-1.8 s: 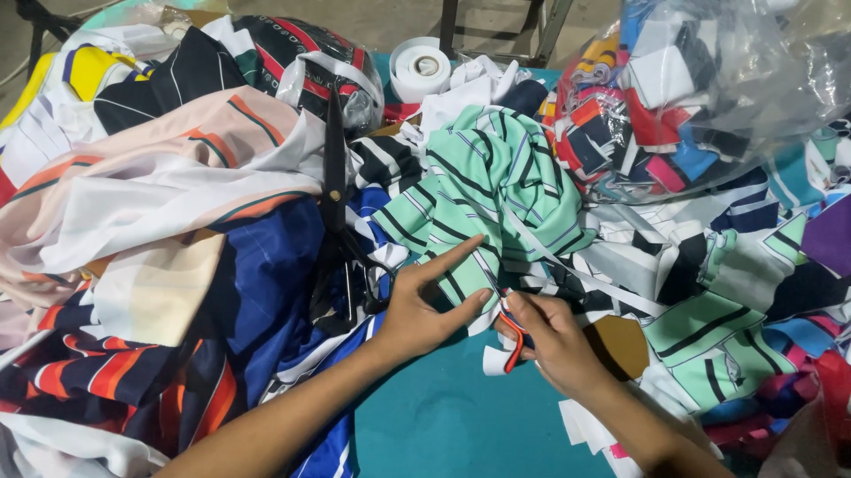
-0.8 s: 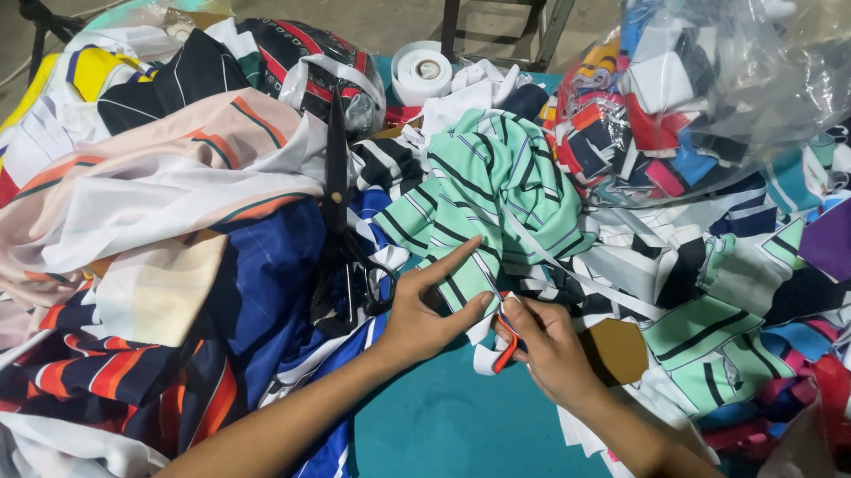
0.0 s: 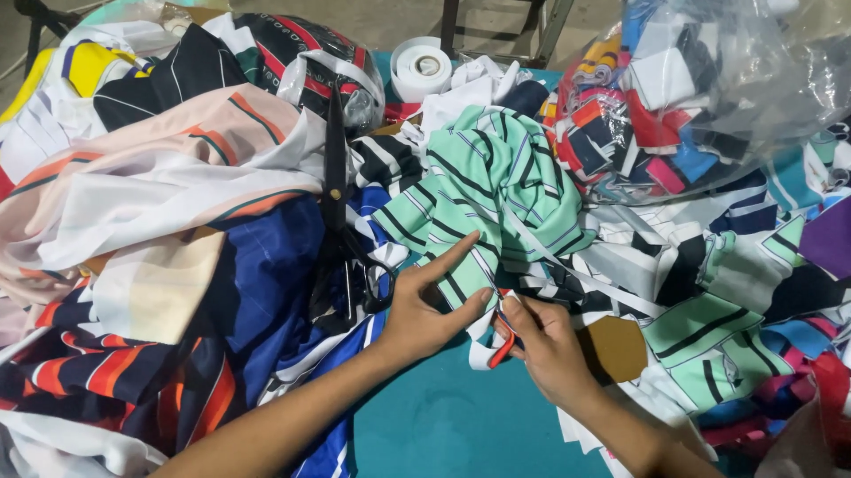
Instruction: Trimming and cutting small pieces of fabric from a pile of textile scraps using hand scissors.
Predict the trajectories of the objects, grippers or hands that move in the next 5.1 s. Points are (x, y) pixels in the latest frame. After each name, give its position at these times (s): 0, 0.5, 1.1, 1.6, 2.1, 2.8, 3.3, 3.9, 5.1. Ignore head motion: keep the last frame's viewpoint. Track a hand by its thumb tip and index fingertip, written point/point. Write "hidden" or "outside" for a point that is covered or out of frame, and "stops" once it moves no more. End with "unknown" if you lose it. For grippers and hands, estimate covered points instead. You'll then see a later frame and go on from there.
left hand: (488, 290)/(478, 232) (488, 292)/(477, 234) (491, 294)/(480, 235) (494, 300)/(486, 239) (495, 300)/(488, 240) (495, 308)/(492, 244) (496, 307)/(492, 243) (499, 309)/(495, 243) (482, 281)/(473, 235)
right hand: (507, 299)/(506, 333) (506, 300)/(505, 336) (506, 300)/(505, 333) (508, 301)/(506, 334) (508, 301)/(500, 329) (509, 300)/(491, 322) (508, 296)/(493, 322) (509, 293)/(515, 334) (513, 291)/(487, 311)

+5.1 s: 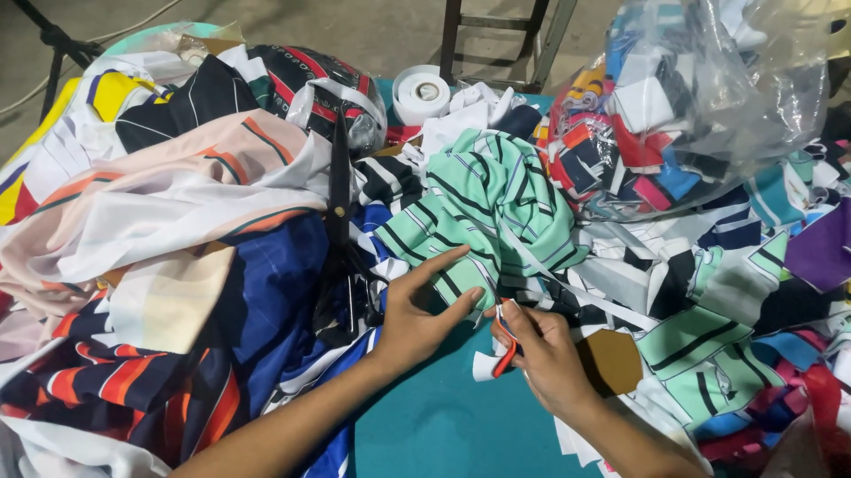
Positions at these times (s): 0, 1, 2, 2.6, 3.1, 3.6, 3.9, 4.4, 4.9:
thread snips wrapped in orange, navy and white cloth: (507, 333) (509, 333) (508, 336) (508, 337) (506, 335) (507, 338) (511, 335) (520, 326) (528, 318)
left hand: (477, 292)/(468, 248) (486, 301)/(481, 258) (484, 297)/(478, 256) (481, 301)/(478, 249) (484, 304)/(481, 251) (482, 294)/(480, 252) (466, 277)/(457, 237) (459, 270)/(463, 250) (433, 254)/(441, 240)
right hand: (508, 302)/(484, 323) (512, 307)/(506, 343) (511, 306)/(486, 341) (510, 310)/(494, 345) (508, 309)/(497, 346) (508, 308)/(490, 344) (514, 305)/(493, 339) (525, 297)/(503, 330) (536, 287)/(512, 319)

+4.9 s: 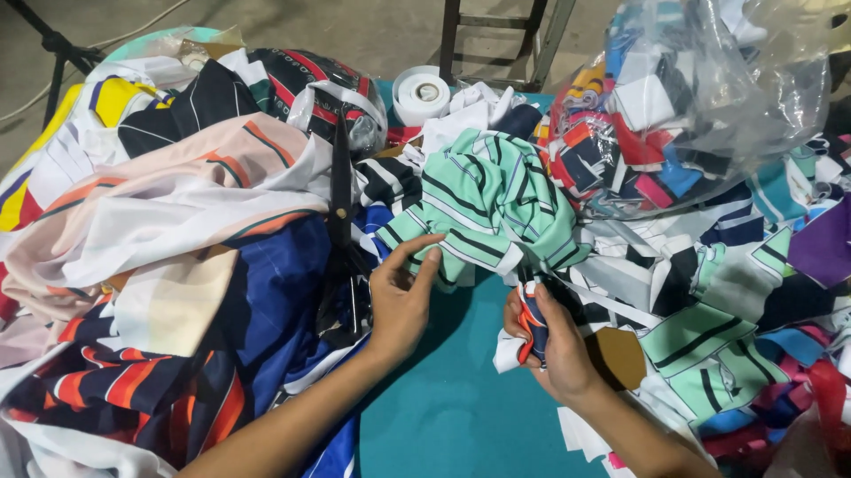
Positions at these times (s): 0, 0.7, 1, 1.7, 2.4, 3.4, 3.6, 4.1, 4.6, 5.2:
thread snips wrapped in orange, navy and white cloth: (532, 316) (555, 297) (546, 298) (579, 282) (585, 280) (544, 305) (543, 307) (549, 300) (554, 300) (544, 305)
left hand: (437, 252)/(444, 238) (475, 284)/(477, 251) (481, 297)/(484, 249) (484, 329)/(442, 256) (464, 279)/(456, 231) (496, 303)/(487, 251) (468, 275)/(464, 257) (481, 286)/(457, 267) (467, 284)/(453, 241) (491, 297)/(488, 265)
right hand: (540, 285)/(516, 317) (513, 297)/(536, 305) (494, 307)/(530, 319) (542, 289)/(563, 299) (544, 276)/(565, 294) (501, 308)/(529, 322) (498, 311)/(528, 327) (503, 298)/(532, 318) (498, 300)/(535, 319) (493, 310)/(530, 329)

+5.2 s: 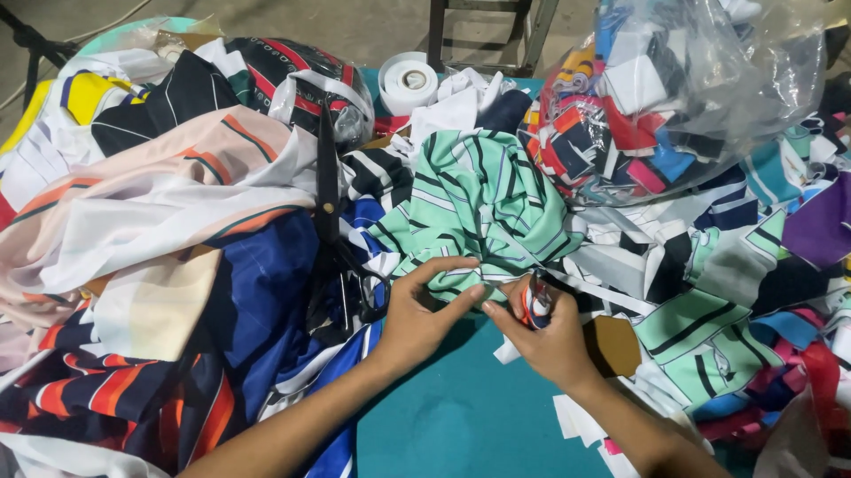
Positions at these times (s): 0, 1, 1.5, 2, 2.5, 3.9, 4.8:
thread snips wrapped in orange, navy and white cloth: (537, 297) (551, 288) (530, 311) (506, 299) (507, 312) stops
right hand: (486, 304)/(524, 322) (508, 286)/(534, 304) (502, 321)/(509, 310) (503, 295)/(485, 281) (507, 291)/(482, 310) (500, 298)/(489, 312) (501, 300)/(491, 311)

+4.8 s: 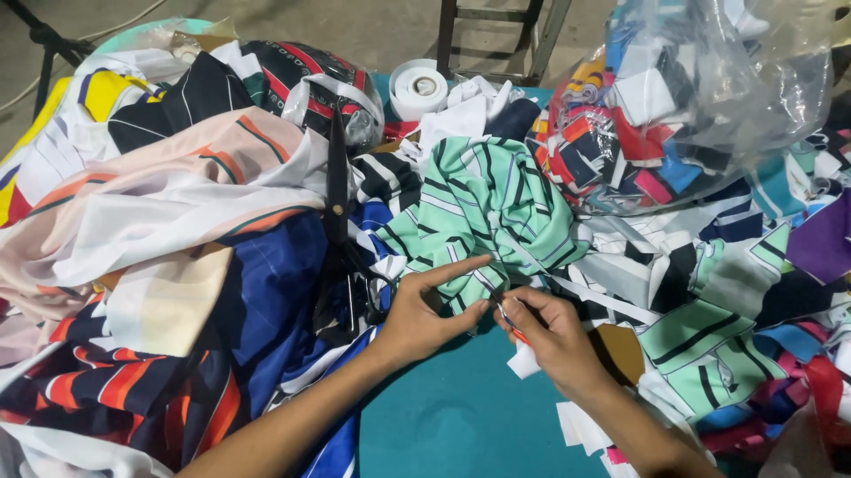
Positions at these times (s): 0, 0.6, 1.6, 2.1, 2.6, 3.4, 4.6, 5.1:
left hand: (485, 301)/(490, 257) (487, 301)/(491, 257) (489, 304)/(495, 257) (490, 307)/(493, 252) (489, 309)/(493, 254) (488, 303)/(494, 250) (484, 299)/(491, 249) (475, 281)/(468, 233)
right hand: (506, 301)/(496, 312) (506, 297)/(497, 311) (506, 295)/(501, 320) (505, 295)/(497, 308) (504, 296)/(497, 310) (503, 294)/(497, 306) (502, 294)/(496, 306) (509, 288)/(492, 293)

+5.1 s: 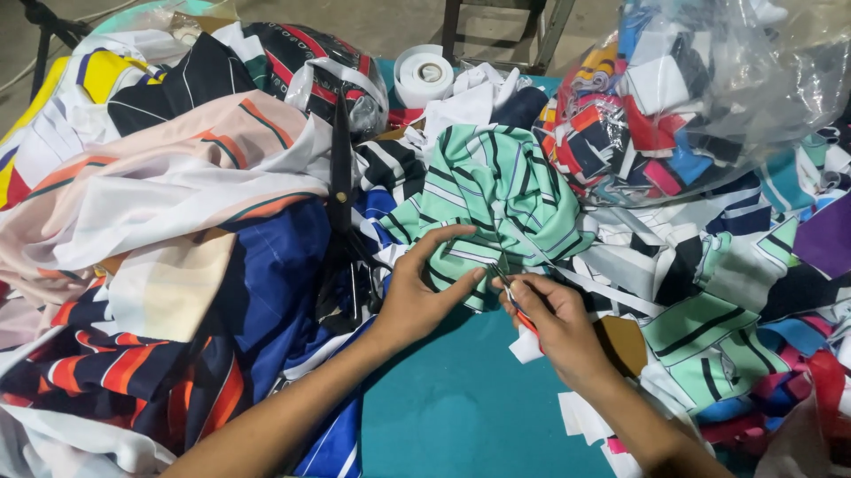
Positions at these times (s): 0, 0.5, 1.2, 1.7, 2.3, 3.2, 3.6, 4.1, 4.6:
left hand: (480, 273)/(473, 224) (453, 249)/(442, 233) (470, 270)/(476, 236) (466, 264)/(464, 230) (465, 268)/(473, 242) (484, 282)/(481, 238) (489, 293)/(490, 243) stops
right hand: (513, 280)/(496, 285) (521, 292)/(497, 299) (516, 280)/(497, 298) (512, 293)/(505, 315) (521, 290)/(489, 315) (525, 279)/(507, 314) (516, 279)/(508, 321) stops

